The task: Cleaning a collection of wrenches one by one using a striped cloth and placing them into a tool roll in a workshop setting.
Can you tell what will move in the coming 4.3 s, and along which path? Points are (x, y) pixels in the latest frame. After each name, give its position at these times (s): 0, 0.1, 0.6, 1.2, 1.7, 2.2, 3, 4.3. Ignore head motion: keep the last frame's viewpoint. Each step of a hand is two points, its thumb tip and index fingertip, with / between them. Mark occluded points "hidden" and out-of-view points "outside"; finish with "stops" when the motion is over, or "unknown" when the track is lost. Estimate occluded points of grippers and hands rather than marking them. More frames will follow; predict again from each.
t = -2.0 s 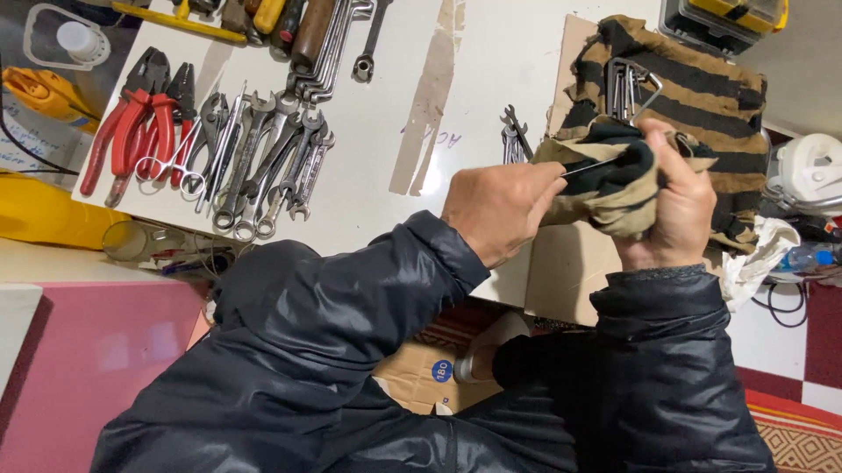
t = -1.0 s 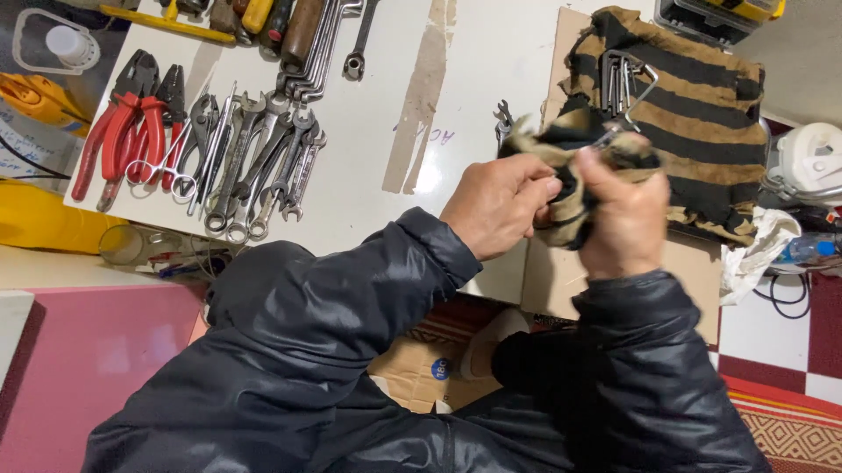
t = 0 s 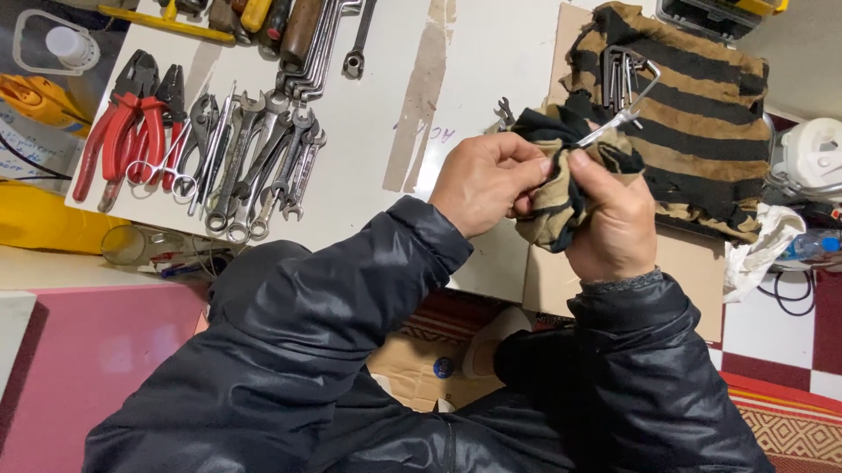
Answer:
black and tan striped rag: (568, 168) (575, 169) (574, 173) (579, 167) (582, 166) (573, 168) (567, 167) (600, 159)
small silver wrench: (583, 142) (585, 146) (582, 148) (581, 150) (571, 145) (578, 155) (572, 156) (553, 125)
left hand: (544, 168)/(544, 168) (549, 174)/(551, 173) (548, 178)/(550, 179) (546, 177)/(547, 177) (543, 161)/(541, 152) (549, 173)/(550, 158) (544, 166)/(547, 181) (530, 150)/(541, 158)
right hand: (580, 158)/(563, 137) (576, 159)/(591, 122) (570, 143)/(592, 123) (584, 149)/(602, 130) (622, 140)/(603, 113) (582, 148)/(592, 128) (580, 157)/(588, 116) (645, 146)/(691, 100)

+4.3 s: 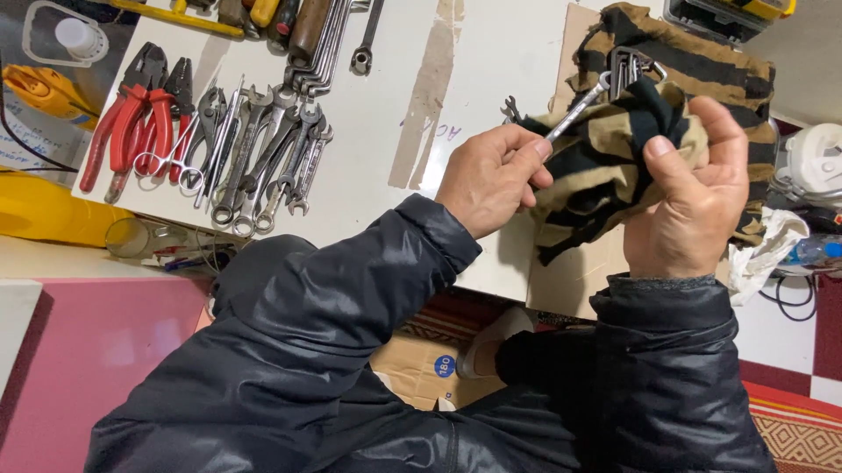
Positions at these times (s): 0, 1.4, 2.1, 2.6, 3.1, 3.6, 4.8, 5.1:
black and tan striped rag: (610, 160) (573, 148) (567, 147) (592, 140) (590, 149) (568, 140) (576, 162) (560, 174)
small silver wrench: (563, 125) (570, 161) (579, 161) (585, 161) (585, 166) (560, 158) (568, 162) (553, 167)
left hand: (540, 150)/(550, 158) (554, 171)/(552, 172) (556, 165)/(552, 164) (561, 171)/(557, 180) (565, 180)/(551, 175) (552, 140)/(548, 155) (554, 178)/(549, 164) (546, 178)/(542, 163)
right hand: (656, 148)/(704, 102) (600, 144)/(593, 148) (577, 152)/(572, 159) (628, 136)/(606, 116) (626, 136)/(623, 127) (580, 143)/(573, 147) (616, 129)/(598, 135) (582, 143)/(569, 151)

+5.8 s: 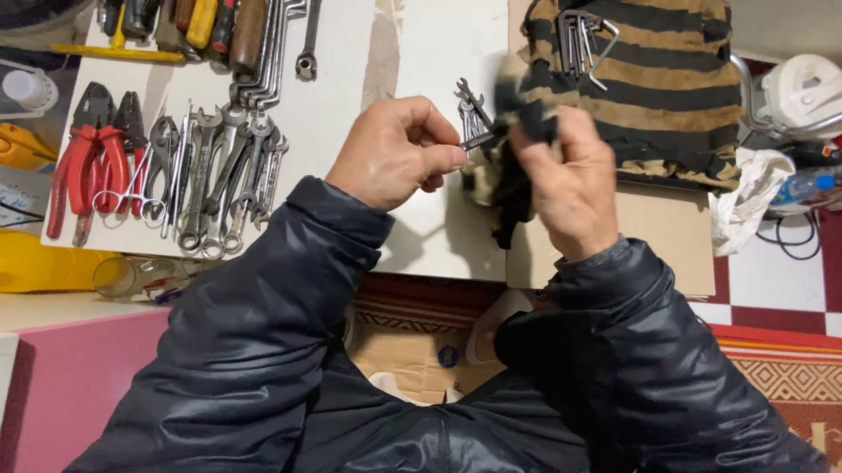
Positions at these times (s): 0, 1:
black and tan striped rag: (518, 147) (491, 194)
small silver wrench: (478, 142) (463, 159)
left hand: (459, 158)/(452, 152) (442, 148)/(440, 129)
right hand: (517, 128)/(524, 153) (482, 187)/(490, 177)

